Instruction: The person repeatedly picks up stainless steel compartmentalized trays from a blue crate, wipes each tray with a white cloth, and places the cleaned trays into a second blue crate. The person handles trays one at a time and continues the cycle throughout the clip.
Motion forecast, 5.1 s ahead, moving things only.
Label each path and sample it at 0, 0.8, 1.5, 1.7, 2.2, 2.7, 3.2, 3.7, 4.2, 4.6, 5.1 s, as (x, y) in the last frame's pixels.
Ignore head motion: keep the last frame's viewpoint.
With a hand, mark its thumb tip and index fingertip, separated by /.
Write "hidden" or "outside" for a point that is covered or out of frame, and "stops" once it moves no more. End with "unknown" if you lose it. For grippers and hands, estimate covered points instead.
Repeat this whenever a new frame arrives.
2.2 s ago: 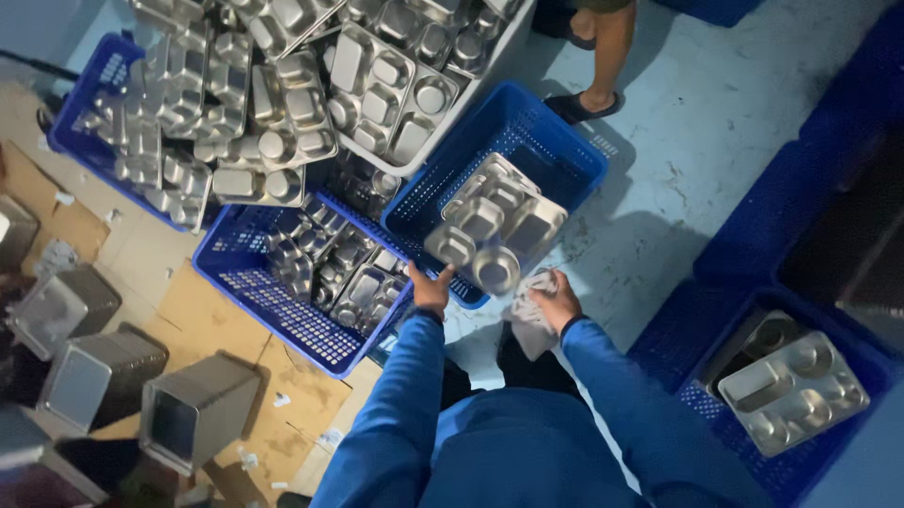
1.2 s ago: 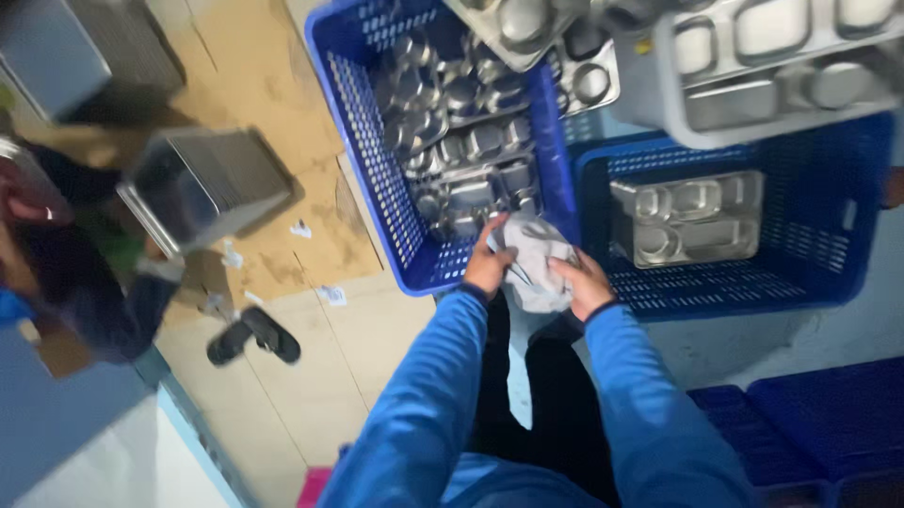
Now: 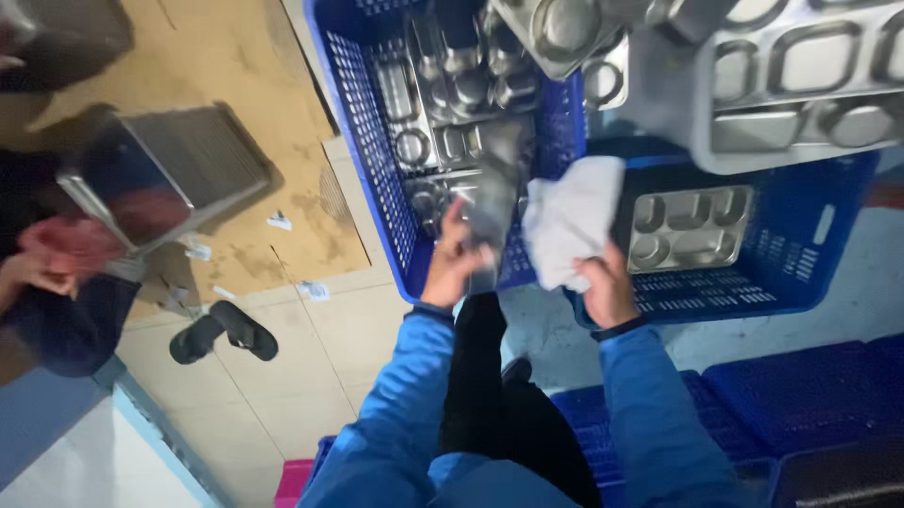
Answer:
white cloth: (572, 219) outside (725, 490) (742, 461) outside outside (882, 479) outside (871, 459) outside (843, 477)
steel compartment tray: (494, 190) outside (824, 496) outside outside outside (854, 468) outside outside outside outside
left hand: (486, 250)/(481, 227) outside/(771, 459) (695, 447)/(729, 406) outside/(748, 449) outside/(804, 480) outside/(829, 478) (711, 450)/(764, 359) outside outside outside (754, 494)/(763, 377)
right hand: (577, 265)/(570, 237) outside/(768, 506) outside (687, 475)/(785, 445) (814, 467)/outside (836, 447)/(883, 422) (871, 493)/outside outside outside outside (864, 464)/(876, 443)

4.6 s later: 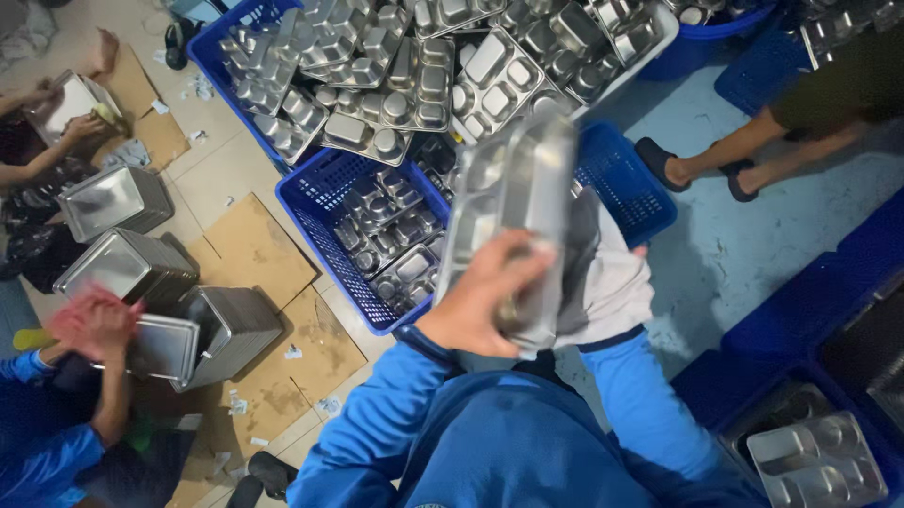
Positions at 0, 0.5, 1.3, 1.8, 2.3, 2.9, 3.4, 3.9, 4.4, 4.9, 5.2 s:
white cloth: (607, 282) (600, 284) (537, 256) (551, 209) (463, 276) (445, 322) (644, 289) (650, 286) (623, 264) (539, 265) (496, 276)
steel compartment tray: (508, 226) (540, 215) (499, 225) (528, 257) (546, 244) (473, 245) (561, 285) (592, 268) (574, 223) stops
left hand: (514, 350)/(533, 262) (469, 274)/(450, 231) (438, 258)/(447, 248) (471, 269)/(476, 250) (456, 285)/(458, 254) (390, 295)/(390, 268) (502, 268)/(516, 268) (566, 255)/(552, 260) (579, 261)/(567, 267) (510, 275)/(514, 270) (475, 287)/(467, 285)
right hand: (582, 251)/(564, 228) (590, 266)/(597, 256) (528, 249)/(539, 226) (524, 247)/(541, 210) (463, 318)/(458, 297) (448, 320)/(443, 308) (641, 279)/(636, 292) (639, 279)/(642, 288) (611, 275)/(614, 268) (561, 262)/(565, 252) (534, 276)/(537, 264)

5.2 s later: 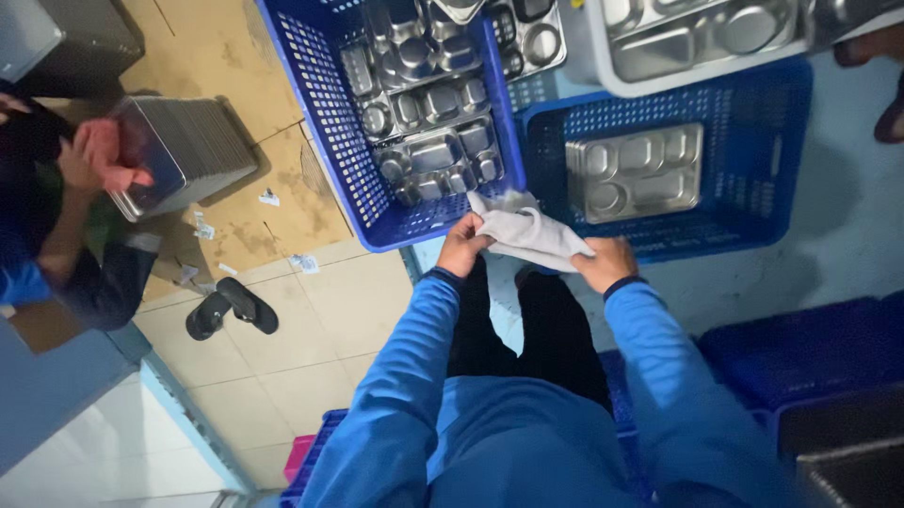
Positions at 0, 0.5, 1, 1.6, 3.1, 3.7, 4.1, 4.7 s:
white cloth: (527, 233) (494, 200) (493, 203) (519, 257) (497, 182) (470, 172) (491, 152) (469, 256)
steel compartment tray: (421, 40) (421, 40) (421, 40) (421, 40) (421, 40) (421, 84) (415, 87) (452, 196)
left hand: (495, 236)/(485, 229) (470, 192)/(482, 182) (435, 197)/(441, 182) (425, 228)/(437, 222) (479, 195)/(480, 177) (381, 76)/(388, 69) (428, 147)/(427, 129) (436, 264)/(432, 191)
right hand: (574, 255)/(585, 239) (541, 199)/(533, 182) (557, 227)/(593, 196) (618, 281)/(617, 253) (504, 190)/(503, 183) (476, 187)/(474, 191) (494, 174)/(489, 161) (478, 320)/(470, 247)

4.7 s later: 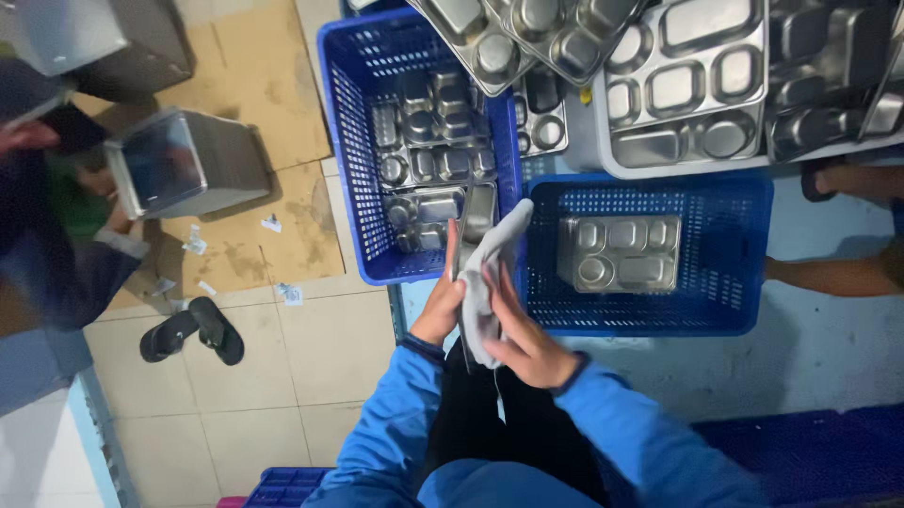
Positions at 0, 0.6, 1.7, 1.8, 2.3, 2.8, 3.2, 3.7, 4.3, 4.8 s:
white cloth: (487, 282) outside (542, 328) (544, 336) (623, 403) (716, 338) (799, 409) (817, 414) (783, 406) (755, 416)
steel compartment tray: (473, 233) outside (432, 456) (435, 504) (506, 419) outside (603, 416) outside (637, 486) (667, 322)
left hand: (459, 283)/(456, 226) outside/(609, 449) (378, 484)/(418, 351) outside/(430, 358) (383, 398)/(454, 325) outside/(593, 384) (425, 387)/(514, 306) outside outside/(569, 494) (480, 389)/(548, 307)
right hand: (485, 342)/(489, 274) outside/(583, 413) (508, 417)/(489, 388) (474, 419)/(491, 370) (582, 395)/(632, 380) (660, 329)/(659, 318) (893, 461)/(871, 401) (825, 407)/(838, 343) (863, 433)/(840, 371) (739, 386)/(757, 364)

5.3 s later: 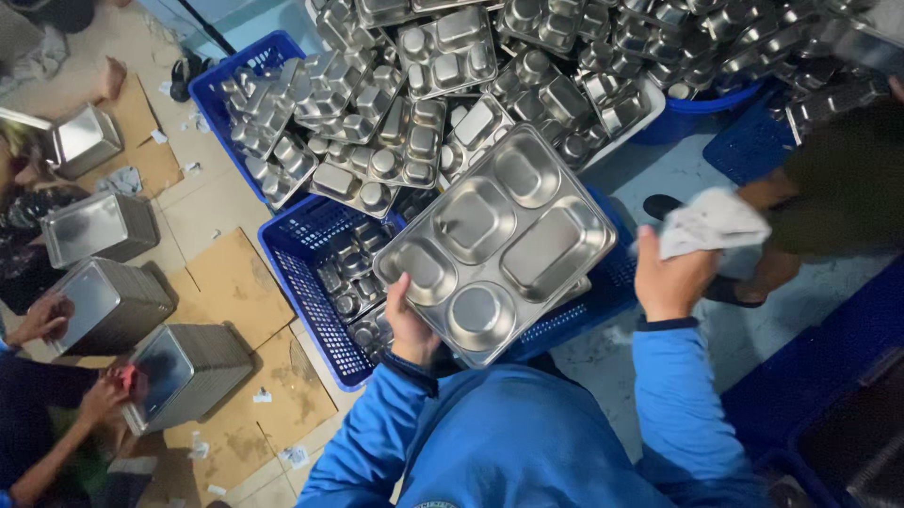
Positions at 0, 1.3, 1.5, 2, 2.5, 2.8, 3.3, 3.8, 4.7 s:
white cloth: (710, 223) (553, 249) (579, 252) (543, 309) (531, 303) (579, 272) (569, 253) (598, 256) (705, 304)
steel compartment tray: (494, 243) (533, 273) (517, 287) (520, 261) (528, 215) (513, 245) (540, 271) (561, 267) (543, 262)
left hand: (404, 277)/(425, 260) (462, 306)/(472, 253) (463, 317)/(471, 257) (430, 263)/(447, 242) (471, 264)/(466, 217) (436, 265)/(449, 228) (475, 266)/(484, 236) (484, 263)/(506, 225) (475, 239)/(496, 232)
right hand: (635, 228)/(663, 219) (512, 326)/(513, 258) (515, 324)/(519, 271) (561, 266)/(558, 244) (496, 348)/(489, 316) (597, 275)/(596, 238) (562, 273)/(564, 258) (598, 303)/(586, 254) (719, 295)/(713, 275)

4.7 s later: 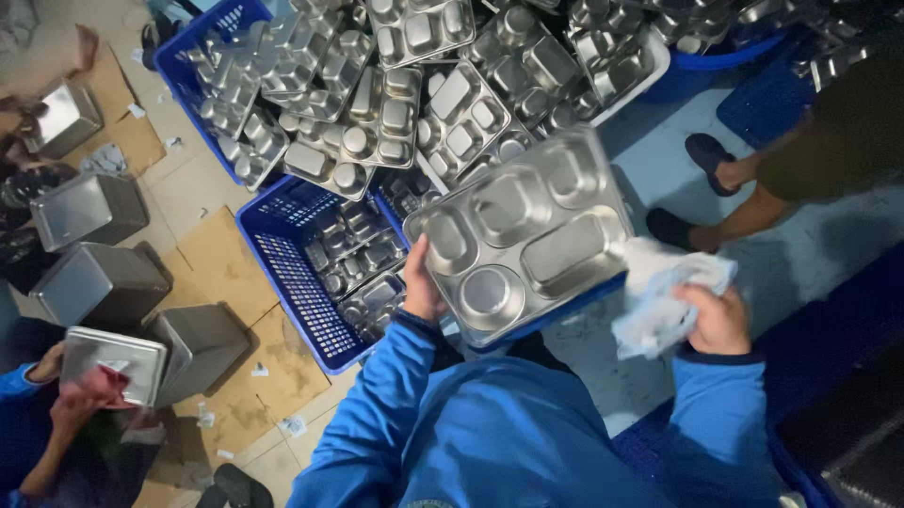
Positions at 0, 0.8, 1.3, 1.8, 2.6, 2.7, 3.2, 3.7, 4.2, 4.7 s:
white cloth: (667, 296) (610, 311) (557, 303) (461, 285) (384, 274) (386, 281) (379, 273) (316, 240) (358, 286) (419, 268)
steel compartment tray: (518, 236) (541, 279) (525, 242) stops
steel compartment tray: hidden (357, 228) (357, 228) (357, 228) (357, 228) (352, 229) (307, 227) (348, 228) (400, 221) (372, 243)
left hand: (425, 233)/(450, 222) (509, 282)/(482, 276) (524, 285)/(524, 285) (454, 296)/(452, 291) (329, 265)/(338, 267) (319, 255)/(328, 252) (302, 241)/(305, 239) (312, 265)/(325, 231) (327, 301)/(361, 248) (305, 323)/(334, 269)
right hand: (681, 288)/(677, 266) (607, 279)/(604, 283) (561, 301)/(552, 286) (510, 270)/(511, 263) (393, 269)/(390, 271) (396, 278)/(394, 279) (387, 266)/(384, 267) (321, 265)/(312, 240) (376, 308)/(356, 246) (442, 296)/(413, 292)

